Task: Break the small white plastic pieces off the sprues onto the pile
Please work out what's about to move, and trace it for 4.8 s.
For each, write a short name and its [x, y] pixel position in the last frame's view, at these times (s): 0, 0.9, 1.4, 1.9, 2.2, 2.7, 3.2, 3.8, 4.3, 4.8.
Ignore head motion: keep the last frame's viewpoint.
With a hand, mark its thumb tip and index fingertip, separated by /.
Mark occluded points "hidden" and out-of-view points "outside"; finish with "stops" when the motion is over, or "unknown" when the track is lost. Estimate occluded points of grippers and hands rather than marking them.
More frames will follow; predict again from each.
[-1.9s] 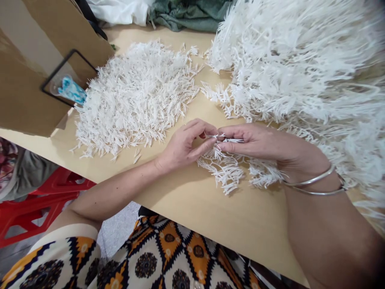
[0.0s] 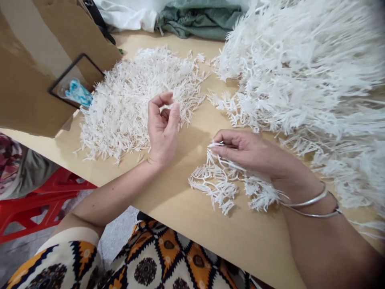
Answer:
white branched plastic sprue: [230, 175] [228, 173] [230, 173] [232, 173] [229, 169] [231, 171] [236, 176] [229, 167] [233, 172] [228, 166]
left hand: [175, 104]/[171, 99] [210, 128]/[203, 125] [216, 141]/[212, 142] [179, 104]/[172, 91] [219, 146]/[210, 140] [214, 145]/[210, 143] [191, 121]/[196, 123] [217, 136]/[204, 141] [207, 126]/[198, 135] [208, 127]/[198, 122]
right hand: [207, 152]/[215, 154] [206, 145]/[216, 150] [209, 149]/[218, 152] [210, 145]/[218, 148] [212, 140]/[220, 142] [210, 147]/[220, 145] [218, 149]/[226, 146] [212, 137]/[220, 136] [217, 145]/[225, 146] [216, 135]/[224, 135]

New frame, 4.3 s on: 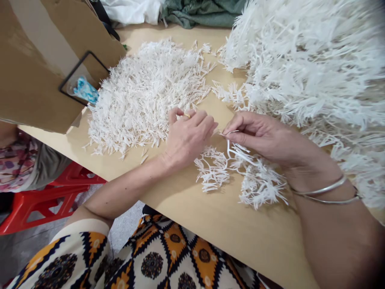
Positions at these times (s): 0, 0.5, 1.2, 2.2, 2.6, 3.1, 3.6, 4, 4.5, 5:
white branched plastic sprue: [238, 166] [233, 160] [237, 172] [243, 168] [226, 160] [227, 158] [225, 158] [224, 163] [232, 170] [229, 163]
left hand: [211, 119]/[201, 129] [212, 119]/[202, 115] unknown
right hand: [222, 138]/[230, 139] [220, 128]/[229, 128] [222, 144]/[229, 143] [225, 140]/[225, 125] [228, 117]/[229, 119] [222, 125]/[235, 120] [222, 124]/[225, 123] [227, 123]/[226, 124] [231, 113]/[225, 106] [223, 128]/[225, 129]

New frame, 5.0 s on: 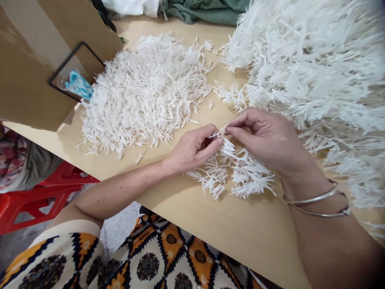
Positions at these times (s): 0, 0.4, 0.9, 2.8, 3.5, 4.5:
white branched plastic sprue: [230, 165] [232, 165] [231, 162] [225, 158] [222, 155] [222, 156]
left hand: [230, 139]/[211, 146] [233, 146]/[217, 151] [229, 139]/[210, 146] [223, 129]/[208, 137] [221, 126]/[211, 134] [218, 119]/[213, 131]
right hand: [225, 129]/[226, 130] [237, 117]/[231, 113] [223, 138]/[224, 140] unknown

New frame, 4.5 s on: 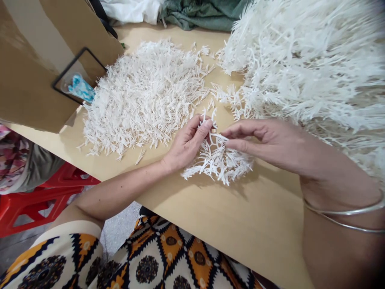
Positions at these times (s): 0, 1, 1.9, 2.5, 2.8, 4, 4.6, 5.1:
white branched plastic sprue: [219, 156] [233, 149] [231, 149] [229, 146] [224, 147] [219, 148] [228, 148] [222, 155]
left hand: [214, 120]/[210, 132] [224, 135]/[220, 124] [224, 131]/[214, 131] [223, 128]/[214, 127] [221, 129]/[205, 140] [215, 125]/[207, 129] [196, 111]/[195, 95] [220, 137]/[214, 140]
right hand: [223, 138]/[221, 143] [223, 127]/[226, 134] [217, 132]/[229, 131] [221, 124]/[230, 122] [217, 129]/[227, 128] [212, 130]/[220, 128] [218, 123]/[231, 118] [216, 124]/[225, 123]

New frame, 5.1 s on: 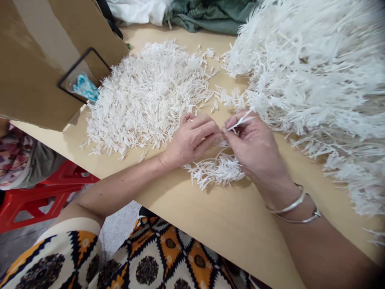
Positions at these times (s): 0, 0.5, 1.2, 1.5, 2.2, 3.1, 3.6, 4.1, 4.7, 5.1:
white branched plastic sprue: [225, 158] [230, 154] [225, 156] [237, 160] [228, 155] [238, 152] [228, 154] [230, 155] [226, 158] [232, 158]
left hand: [223, 140]/[217, 143] [202, 112]/[196, 102] [223, 128]/[218, 131] [231, 153]/[237, 151] [218, 127]/[210, 128] [201, 112]/[193, 106] [224, 134]/[217, 134] [224, 136]/[211, 136] [223, 139]/[207, 146] [232, 151]/[212, 157]
right hand: [220, 127]/[229, 126] [225, 123]/[237, 120] [222, 123]/[233, 124] [226, 122]/[235, 121] [224, 126]/[233, 124] [239, 115]/[252, 115] [223, 123]/[232, 115] [221, 127]/[225, 121] [218, 138]/[217, 132] [225, 129]/[226, 126]

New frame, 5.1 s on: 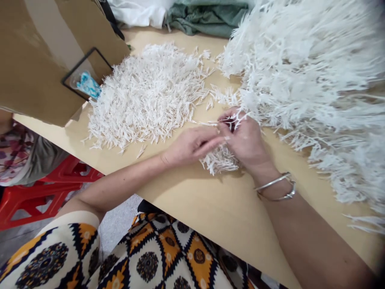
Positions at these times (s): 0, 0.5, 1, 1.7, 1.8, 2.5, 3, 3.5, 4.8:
white branched plastic sprue: [225, 151] [231, 143] [220, 143] [220, 144] [220, 145] [234, 148] [224, 147] [231, 154] [227, 145]
left hand: [223, 143]/[207, 150] [201, 109]/[195, 102] [213, 121]/[207, 129] [214, 123]/[204, 135] [215, 124]/[204, 136] [223, 134]/[213, 142] [222, 129]/[212, 126] [230, 154]/[219, 156] [214, 124]/[204, 124]
right hand: [219, 125]/[220, 122] [227, 112]/[242, 112] [217, 116]/[224, 117] [214, 119]/[224, 117] [212, 121]/[221, 117] [234, 106]/[243, 112] [216, 116]/[224, 117] [224, 116]/[230, 118] unknown

